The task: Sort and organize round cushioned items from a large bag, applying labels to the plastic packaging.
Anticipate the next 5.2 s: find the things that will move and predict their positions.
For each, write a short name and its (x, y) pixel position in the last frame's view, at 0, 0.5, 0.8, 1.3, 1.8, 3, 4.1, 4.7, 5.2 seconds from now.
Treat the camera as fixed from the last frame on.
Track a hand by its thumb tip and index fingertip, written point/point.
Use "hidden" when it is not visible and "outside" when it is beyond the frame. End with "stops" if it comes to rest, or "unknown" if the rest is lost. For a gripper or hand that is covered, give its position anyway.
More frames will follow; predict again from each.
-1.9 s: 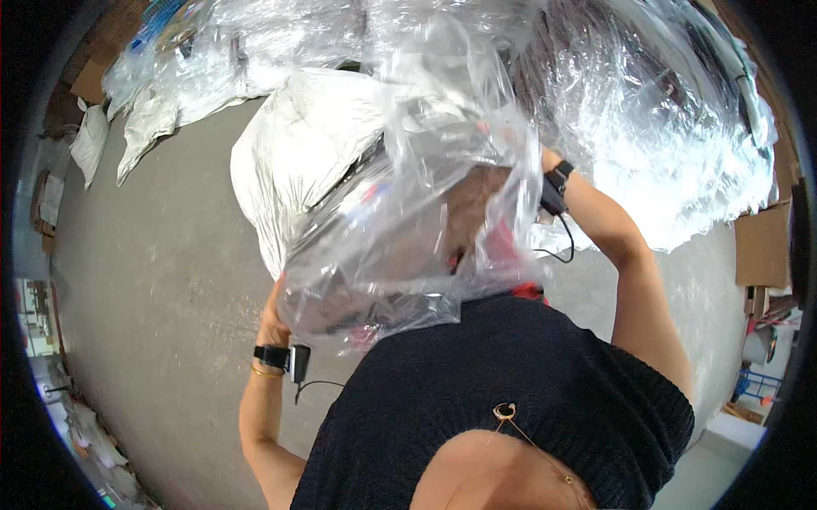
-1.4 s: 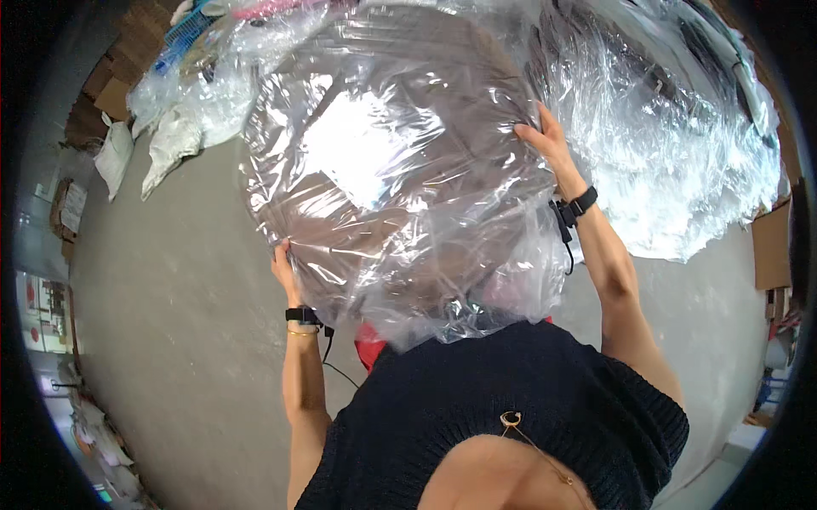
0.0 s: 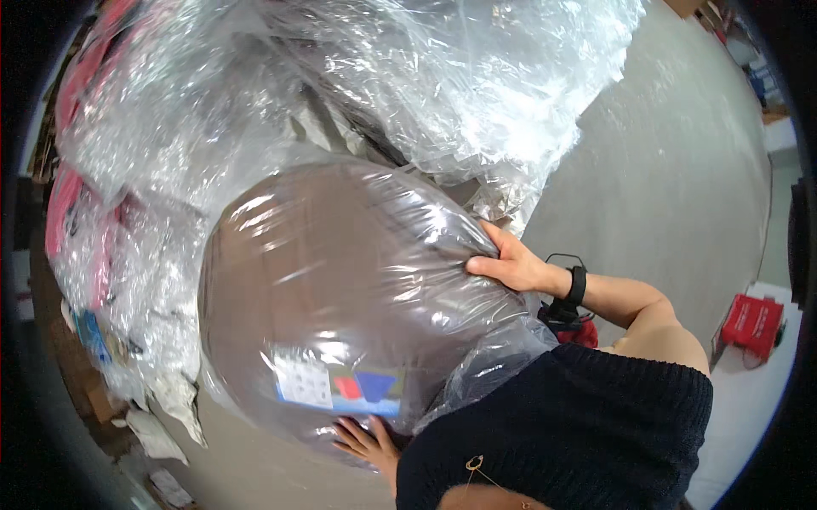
round brown cushion in clear plastic bag: (357, 303) (355, 308) (350, 299) (321, 368) (321, 368) (321, 368) (344, 317) (359, 308) (360, 313)
white sheet of warning labels: hidden (377, 184) (370, 149) (276, 229) (277, 372) (349, 404) (275, 125) (427, 164) (436, 165)
small white warning sticker: hidden hidden hidden hidden hidden (344, 412) (265, 387) (263, 385) (264, 377)
left hand: (392, 423)/(367, 414) (380, 454)/(370, 441) (358, 445)/(332, 430) (337, 431)/(298, 415) (265, 428)/(223, 424) (338, 447)/(308, 430) (375, 432)/(302, 421) (378, 429)/(308, 415) (310, 461)/(284, 457)
right hand: (472, 258)/(468, 236) (413, 199)/(400, 165) (404, 175)/(403, 170) (209, 286)/(194, 260) (240, 394)/(211, 371) (274, 416)/(259, 411) (249, 195)/(237, 176) (468, 187)/(460, 179) (479, 176)/(482, 170)

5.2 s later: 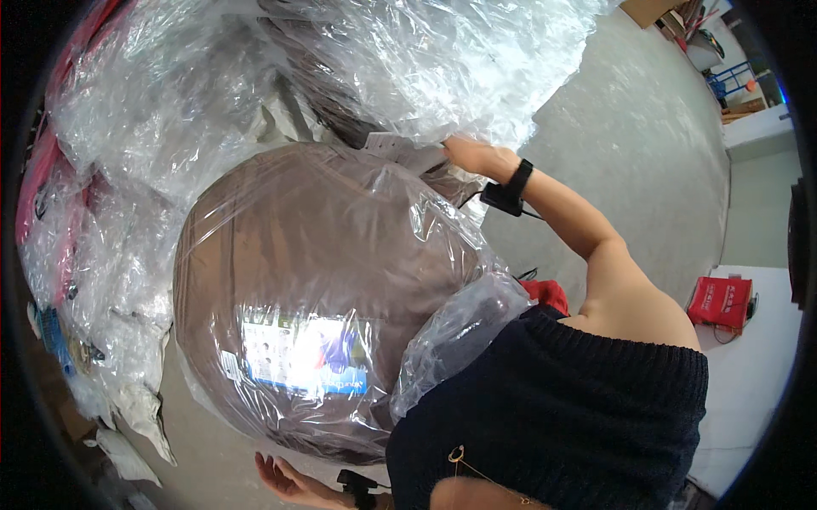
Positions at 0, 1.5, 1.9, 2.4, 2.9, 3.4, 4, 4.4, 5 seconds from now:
round brown cushion in clear plastic bag: (329, 293) outside outside outside hidden hidden hidden hidden outside
large white woven sack: (210, 447) (210, 447) (210, 447) (210, 447) (210, 447) (255, 345) (261, 344) (259, 340) (237, 337)
left hand: (286, 456)/(258, 455) outside outside (446, 33)/(443, 23) (247, 358)/(247, 349) (345, 331)/(344, 331) (346, 352)/(345, 350) (340, 365)/(341, 360) (351, 374)/(332, 368)
right hand: (445, 156)/(448, 152) outside outside outside (524, 146)/(522, 125) (538, 170)/(536, 162) (529, 180)/(528, 173) (532, 193)/(530, 188) (507, 220)/(508, 211)

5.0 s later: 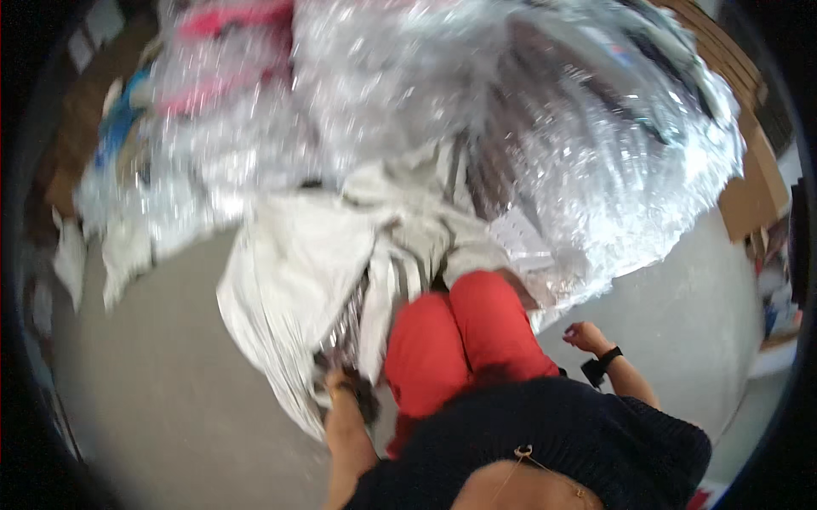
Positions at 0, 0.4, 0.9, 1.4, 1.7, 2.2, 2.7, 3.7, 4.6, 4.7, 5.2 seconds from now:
round brown cushion in clear plastic bag: (345, 331) (345, 322) (358, 323) (355, 317) (348, 323) (304, 390) (294, 299) (386, 316) (373, 175) (345, 139) (382, 218)
left hand: (342, 383)/(331, 367) (343, 336)/(337, 326) (347, 280)/(339, 261) (337, 342)/(343, 345) (327, 353)/(329, 354) (333, 407)/(341, 392) (252, 368)/(228, 354) (358, 406)/(324, 396) (246, 346)/(260, 319) (184, 350)/(194, 317) (110, 310)/(84, 266)
right hand: (561, 339)/(564, 335) (555, 345)/(559, 340) (563, 361)/(567, 359) (572, 343)/(573, 340) (552, 282)/(550, 268) (385, 325)/(342, 302) (350, 243)/(336, 198) (450, 178)/(434, 196) (603, 293)/(574, 235) (616, 249)/(581, 217) (578, 266)/(583, 234)

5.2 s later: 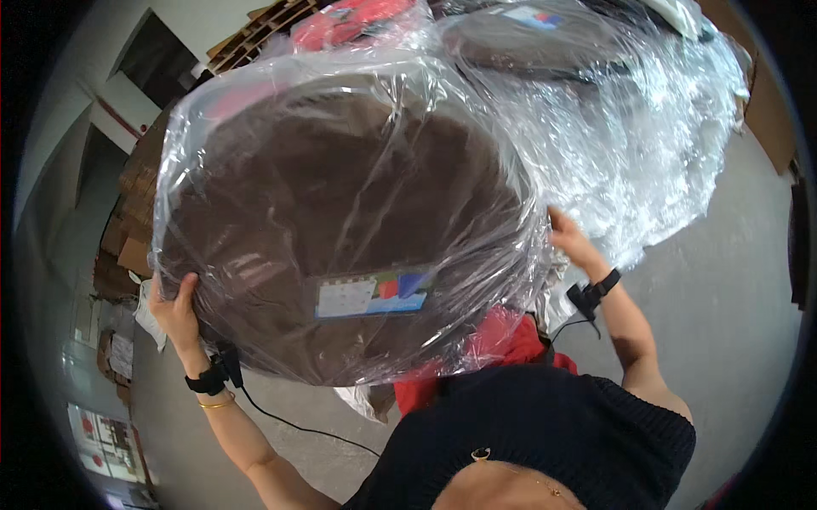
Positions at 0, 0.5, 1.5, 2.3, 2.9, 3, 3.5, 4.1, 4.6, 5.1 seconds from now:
round brown cushion in clear plastic bag: (351, 229) (366, 220) (392, 283) (352, 270) (424, 325) (424, 329) (413, 323) (306, 226) (349, 249) (406, 312)
left hand: (190, 272)/(179, 257) (208, 284)/(171, 250) (324, 384)/(332, 373) (269, 371)/(274, 376) (352, 428)/(357, 429) (346, 415)/(354, 417) (378, 394)/(391, 402) (247, 367)/(253, 339) (253, 347)/(267, 330) (321, 388)/(326, 386)
right hand: (547, 236)/(546, 204) (548, 162)/(551, 112) (463, 249)/(466, 242) (384, 151)/(374, 154) (579, 256)/(577, 254) (524, 233)/(522, 224) (421, 242)/(435, 238) (497, 154)/(482, 152) (506, 167)/(499, 177) (488, 289)/(505, 268)

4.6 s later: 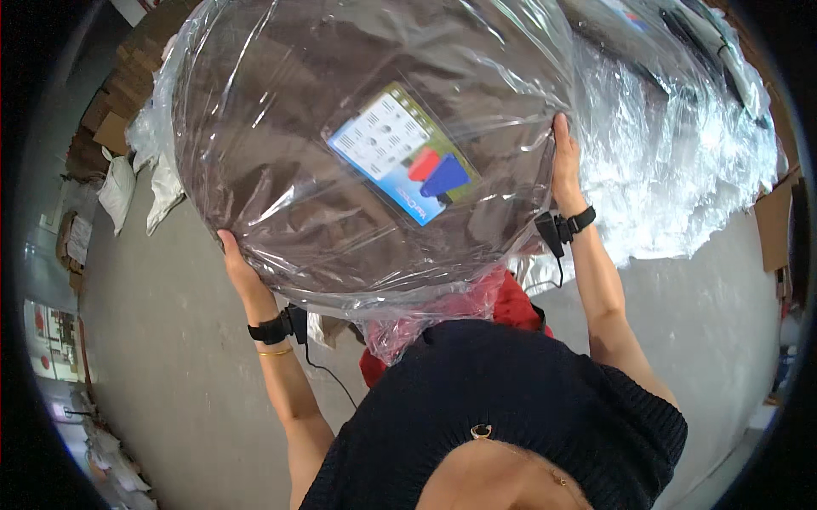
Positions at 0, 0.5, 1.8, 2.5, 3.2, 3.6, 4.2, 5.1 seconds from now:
round brown cushion in clear plastic bag: (373, 140) (399, 231) (348, 181) (348, 181) (348, 181) (348, 181) (348, 181) (428, 199)
white sheet of warning labels: (530, 189) (530, 189) (507, 130) (351, 182) (394, 211) (427, 221) (404, 199) (536, 164)
small white warning sticker: hidden hidden hidden hidden (355, 194) (343, 159) (337, 187) (337, 187)
left hand: (223, 235)/(242, 217) (285, 296)/(288, 295) (375, 253)/(387, 227) (358, 193)/(299, 170) (381, 210)/(369, 195) (407, 263)/(407, 214) (400, 260)/(377, 192) (382, 292)/(387, 251)
right hand: (563, 120)/(546, 126) (499, 232)/(516, 217) (521, 106)/(511, 95) (429, 203)/(404, 190) (377, 183)/(369, 175) (349, 151)/(354, 151) (398, 168)/(404, 183) (551, 184)/(549, 180)

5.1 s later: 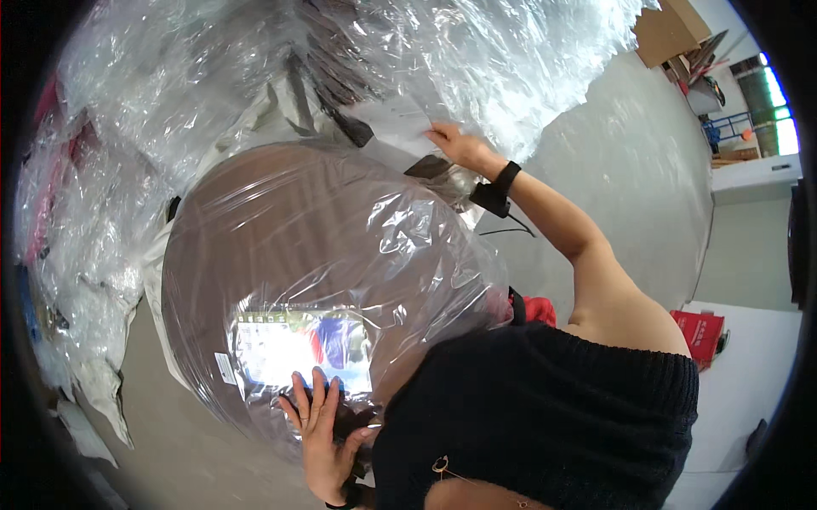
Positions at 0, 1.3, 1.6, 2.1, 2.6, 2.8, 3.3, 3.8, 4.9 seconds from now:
round brown cushion in clear plastic bag: (319, 287) (332, 288) (325, 288) (309, 308) outside outside outside outside hidden
white sheet of warning labels: (398, 125) (428, 171) (426, 172) hidden hidden hidden hidden hidden hidden
left hand: (376, 427)/(337, 384) (373, 424)/(331, 379) (293, 447)/(262, 427) (256, 423)/(256, 404) (82, 395)/(88, 356) unknown
right hand: (431, 139)/(425, 135) (444, 168)/(445, 165) (441, 155)/(441, 150) (412, 227)/(401, 205) outside unknown

